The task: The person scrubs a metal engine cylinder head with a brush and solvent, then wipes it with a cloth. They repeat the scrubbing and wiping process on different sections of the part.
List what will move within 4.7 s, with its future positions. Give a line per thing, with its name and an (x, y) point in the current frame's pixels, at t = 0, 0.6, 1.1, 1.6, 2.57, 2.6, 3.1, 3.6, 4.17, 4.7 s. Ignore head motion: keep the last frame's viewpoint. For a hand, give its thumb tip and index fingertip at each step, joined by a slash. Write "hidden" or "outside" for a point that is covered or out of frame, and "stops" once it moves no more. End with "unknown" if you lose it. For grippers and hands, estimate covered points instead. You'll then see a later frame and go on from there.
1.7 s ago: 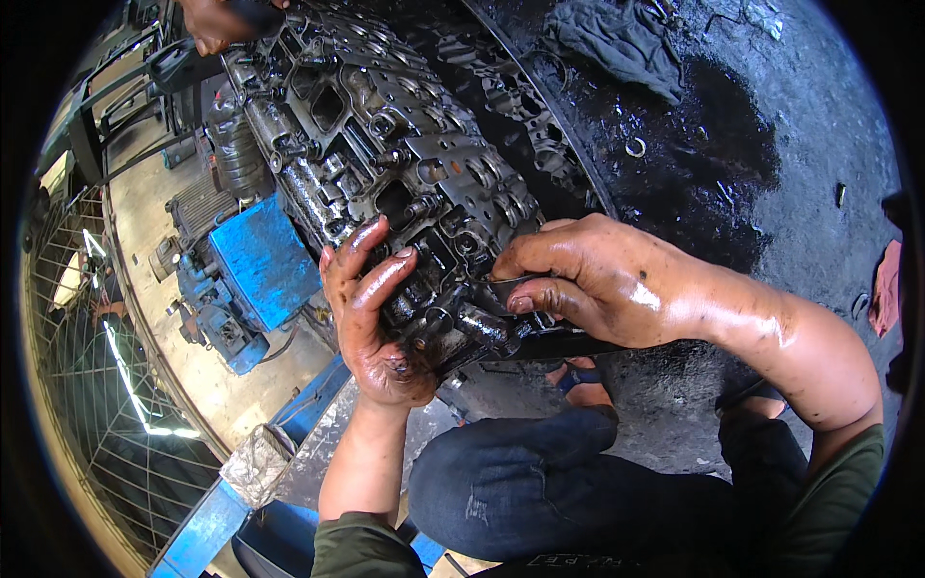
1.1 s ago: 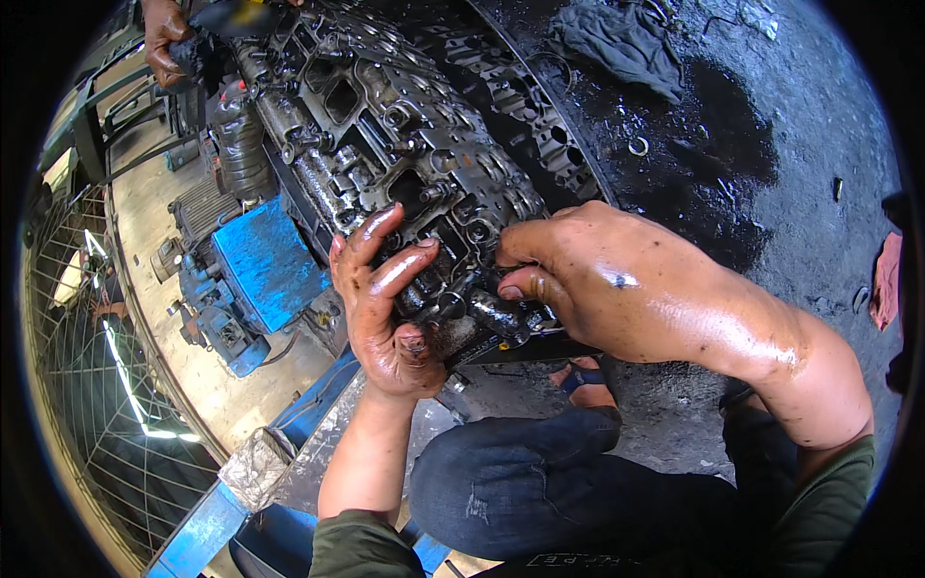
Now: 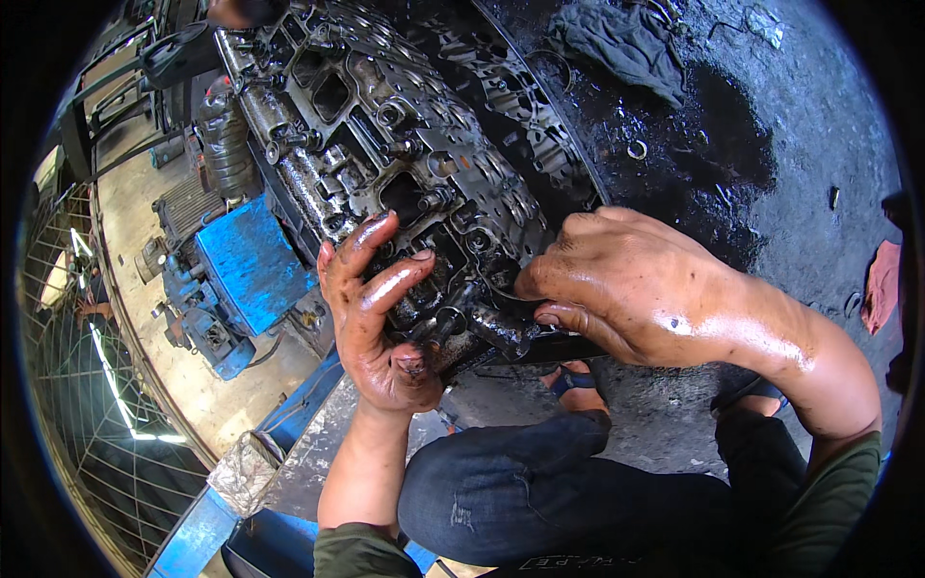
small metal scraper blade: (520, 306) (516, 298) (512, 292) (507, 272) (497, 233) (494, 237) (501, 271) (497, 271) (492, 266) (500, 271)
left hand: (413, 363)/(422, 262) (414, 360)/(424, 253) (416, 354)/(425, 251) (416, 354)/(423, 253) (415, 351)/(422, 249) (416, 352)/(422, 248) (414, 351)/(421, 249) (413, 353)/(418, 246) (418, 348)/(419, 245) (431, 339)/(423, 244)
right hand: (556, 331)/(541, 296) (555, 225)/(530, 195) (537, 307)/(531, 283) (544, 282)/(516, 260) (519, 264)/(517, 234) (518, 255)/(518, 224) (519, 289)/(516, 260) (510, 291)/(518, 267) (505, 282)/(531, 273) (487, 267)/(512, 260)

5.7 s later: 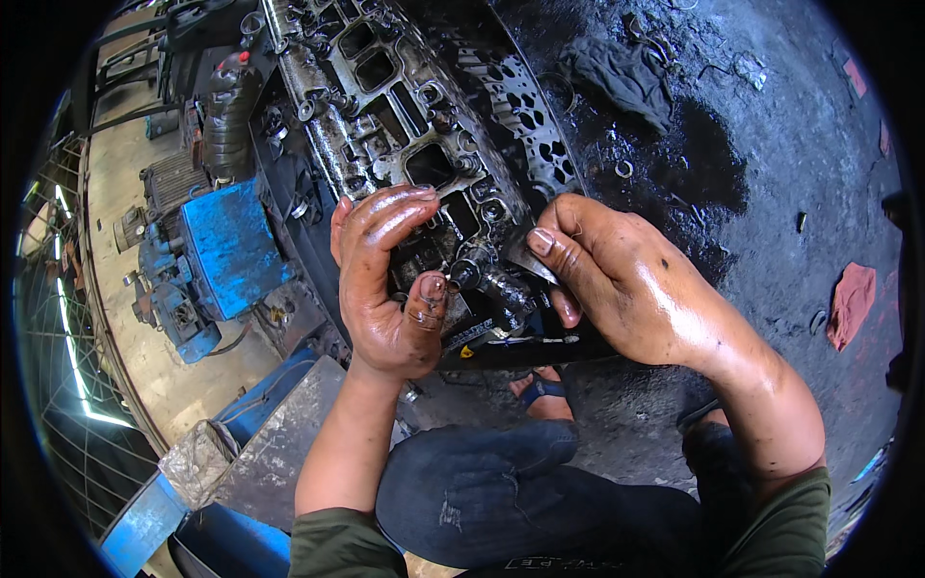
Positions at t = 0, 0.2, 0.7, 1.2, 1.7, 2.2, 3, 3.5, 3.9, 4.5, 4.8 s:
small metal scraper blade: (529, 256) (505, 262) (500, 266) (514, 264) (510, 269) (509, 269) hidden hidden hidden (532, 282) (530, 281)
left hand: (452, 279)/(430, 207) (454, 277)/(433, 210) (458, 272)/(433, 207) (469, 272)/(436, 213) (470, 283)/(439, 223) (461, 273)/(435, 223) (474, 265)/(438, 184) (475, 240)/(436, 174) (498, 235)/(459, 180) (480, 248)/(447, 191) (480, 248)/(446, 190)
right hand: (536, 238)/(553, 266) (519, 242)/(532, 256) (521, 246)/(534, 264) (540, 236)/(555, 252) (538, 243)/(552, 256) (531, 251)/(537, 255) (540, 198)/(547, 210) (536, 186)/(550, 189) (549, 195)/(557, 197) (531, 217)/(553, 220) (532, 208)/(550, 212)

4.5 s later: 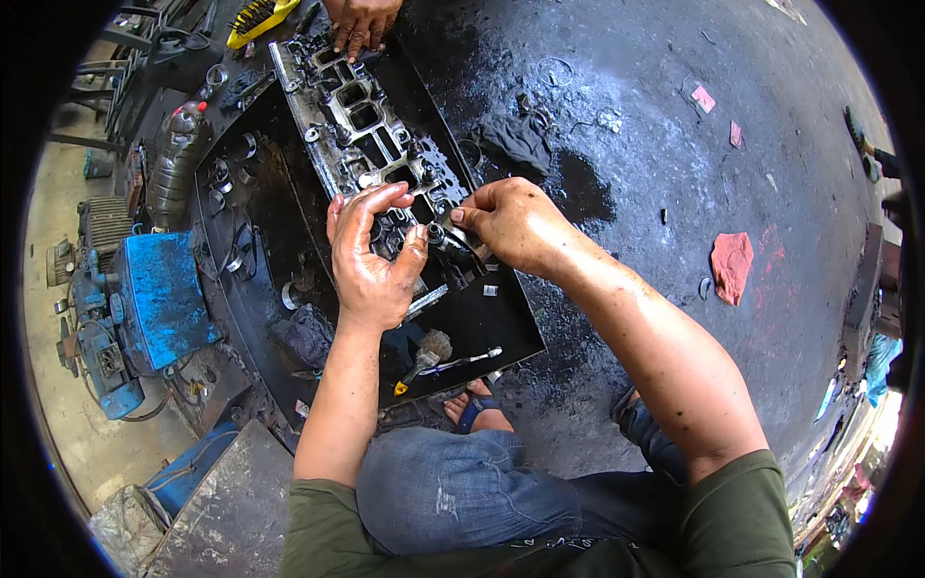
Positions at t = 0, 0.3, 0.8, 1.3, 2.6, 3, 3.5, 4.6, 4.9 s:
small metal scraper blade: (462, 231) (462, 229) hidden hidden hidden (581, 314) stops
paintbrush with yellow-tipped handle: (423, 360) (423, 360) (423, 360) (423, 360) (423, 360) (423, 360) (423, 360) (422, 342) (314, 303)
left hand: (423, 232)/(404, 191) (423, 231)/(405, 190) (420, 234)/(400, 195) (403, 217)/(385, 183) (402, 216)/(389, 221) (406, 216)/(390, 221) (422, 223)/(411, 226) (420, 360)/(403, 355) (319, 353)/(303, 329)
right hand: (452, 217)/(464, 226) (453, 211)/(462, 221) (436, 208)/(441, 205) (457, 213)/(468, 211) (556, 301)/(558, 297) (563, 276)/(564, 271) (445, 193)/(443, 166) (428, 215)/(431, 205) (428, 219)/(425, 211)

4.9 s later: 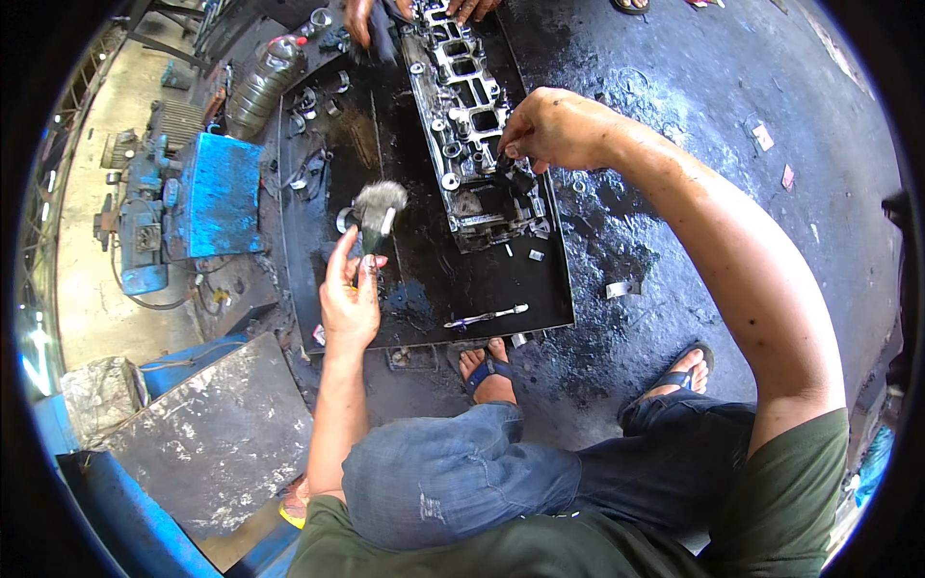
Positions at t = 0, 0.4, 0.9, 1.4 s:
paintbrush with yellow-tipped handle: (376, 221) (425, 145) (403, 90) hidden
left hand: (369, 261)/(359, 237) (396, 169)/(395, 150) (385, 116)/(386, 118) (411, 94)/(415, 91)

